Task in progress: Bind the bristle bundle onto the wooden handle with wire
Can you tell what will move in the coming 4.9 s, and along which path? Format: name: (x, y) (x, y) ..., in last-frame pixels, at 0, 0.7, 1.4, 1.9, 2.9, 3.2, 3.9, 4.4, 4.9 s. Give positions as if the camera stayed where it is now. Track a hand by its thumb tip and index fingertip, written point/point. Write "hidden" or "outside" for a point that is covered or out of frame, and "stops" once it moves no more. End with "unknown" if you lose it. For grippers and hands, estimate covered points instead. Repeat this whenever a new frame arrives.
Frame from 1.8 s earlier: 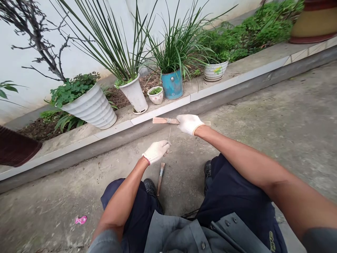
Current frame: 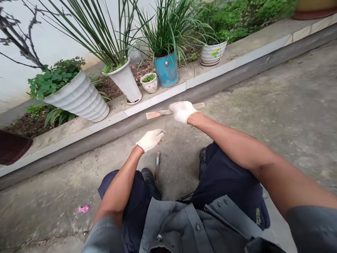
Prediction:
flat wooden handle wrapped with wire: (174, 111) (167, 124) (177, 121) (166, 118) (177, 126) (172, 128) (180, 123) (170, 115) (178, 134)
brown stick spool with grey wire: (157, 167) (147, 164) (149, 154) (146, 151) (150, 154) (150, 154) (149, 156) (148, 157) (145, 159)
left hand: (164, 133)/(165, 137) (158, 123)/(158, 128) (160, 123)/(160, 128) (160, 126)/(160, 133) (160, 127)/(159, 133) (162, 127)/(160, 133) (161, 128)/(162, 134) (162, 129)/(162, 136) (158, 130)/(158, 135)
right hand: (175, 114)/(174, 112) (170, 126)/(171, 126) (178, 123)/(178, 125) (167, 120)/(169, 120) (177, 129)/(177, 130) (176, 131)/(176, 131) (177, 126)/(178, 128) (170, 119)/(173, 118) (181, 140)/(180, 138)

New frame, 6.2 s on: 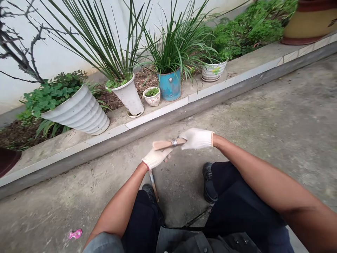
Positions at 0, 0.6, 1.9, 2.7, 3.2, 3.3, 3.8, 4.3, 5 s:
flat wooden handle wrapped with wire: (179, 142) (186, 146) (180, 153) (185, 158) (179, 132) (181, 132) (184, 155) (178, 128) (180, 151)
right hand: (183, 148)/(184, 145) (187, 150)/(186, 149) (186, 159)/(186, 155) (192, 160)/(190, 158) (179, 138)/(181, 136) (182, 135)/(182, 135) (191, 158)/(188, 157) (177, 134)/(181, 133) (185, 157)/(185, 154)

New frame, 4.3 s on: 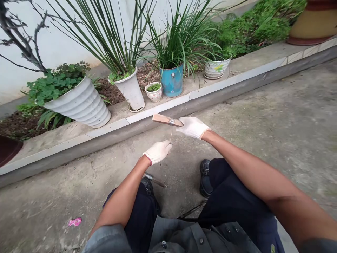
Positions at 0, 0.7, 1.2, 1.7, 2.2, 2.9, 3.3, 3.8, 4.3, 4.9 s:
flat wooden handle wrapped with wire: (178, 124) (178, 146) (187, 132) (181, 148) (188, 132) (178, 132) (188, 128) (179, 138) (178, 124) (168, 133)
brown stick spool with grey wire: (155, 181) (155, 181) (157, 185) (156, 186) (155, 187) (155, 187) (155, 187) (153, 186) (153, 189) (153, 199)
right hand: (177, 129)/(181, 129) (183, 151)/(184, 148) (188, 136)/(186, 135) (186, 153)/(187, 149) (188, 136)/(187, 135) (178, 140)/(182, 137) (188, 130)/(186, 130) (182, 146)/(184, 142) (178, 125)/(178, 124) (169, 135)/(169, 134)

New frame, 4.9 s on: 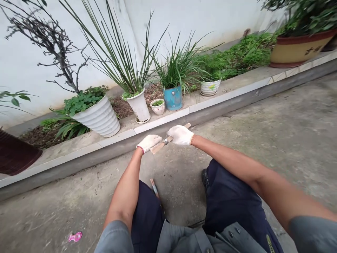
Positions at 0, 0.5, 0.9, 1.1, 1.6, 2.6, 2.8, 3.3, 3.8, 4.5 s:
flat wooden handle wrapped with wire: (171, 138) (173, 127) (179, 147) (172, 143) (185, 139) (179, 149) (175, 142) (177, 141) (172, 130) (175, 147)
brown stick spool with grey wire: (157, 196) (160, 193) (160, 193) (161, 193) (163, 191) (167, 192) (166, 189) (164, 191) (158, 185) (162, 188)
left hand: (162, 139)/(160, 144) (169, 143)/(169, 146) (166, 144)/(167, 146) (168, 143)/(167, 147) (172, 145)/(172, 150) (166, 145)/(165, 150) (170, 144)/(170, 149) (167, 150)/(167, 154) (171, 150)/(171, 154) (168, 147)/(167, 151)
right hand: (171, 140)/(172, 139) (173, 130)/(175, 129) (183, 148)/(181, 147) (176, 145)/(176, 144) (184, 142)/(184, 142) (183, 149)/(182, 149) (176, 146)/(177, 145) (179, 141)/(178, 141) (172, 137)/(175, 135) (179, 152)/(179, 149)

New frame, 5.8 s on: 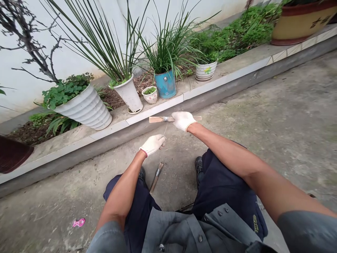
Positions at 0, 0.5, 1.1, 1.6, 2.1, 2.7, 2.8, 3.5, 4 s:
flat wooden handle wrapped with wire: (173, 119) (169, 141) (177, 124) (170, 138) (179, 127) (168, 132) (167, 123) (171, 143) (169, 117)
brown stick spool with grey wire: (156, 178) (151, 176) (151, 176) (149, 176) (153, 176) (152, 175) (152, 175) (147, 176) (148, 177)
right hand: (174, 122)/(175, 121) (175, 140)/(173, 140) (177, 126)/(177, 126) (175, 144)/(175, 142) (177, 129)/(177, 129) (169, 139)/(171, 137) (167, 131)/(170, 129) (178, 143)/(177, 144) (168, 124)/(171, 123)

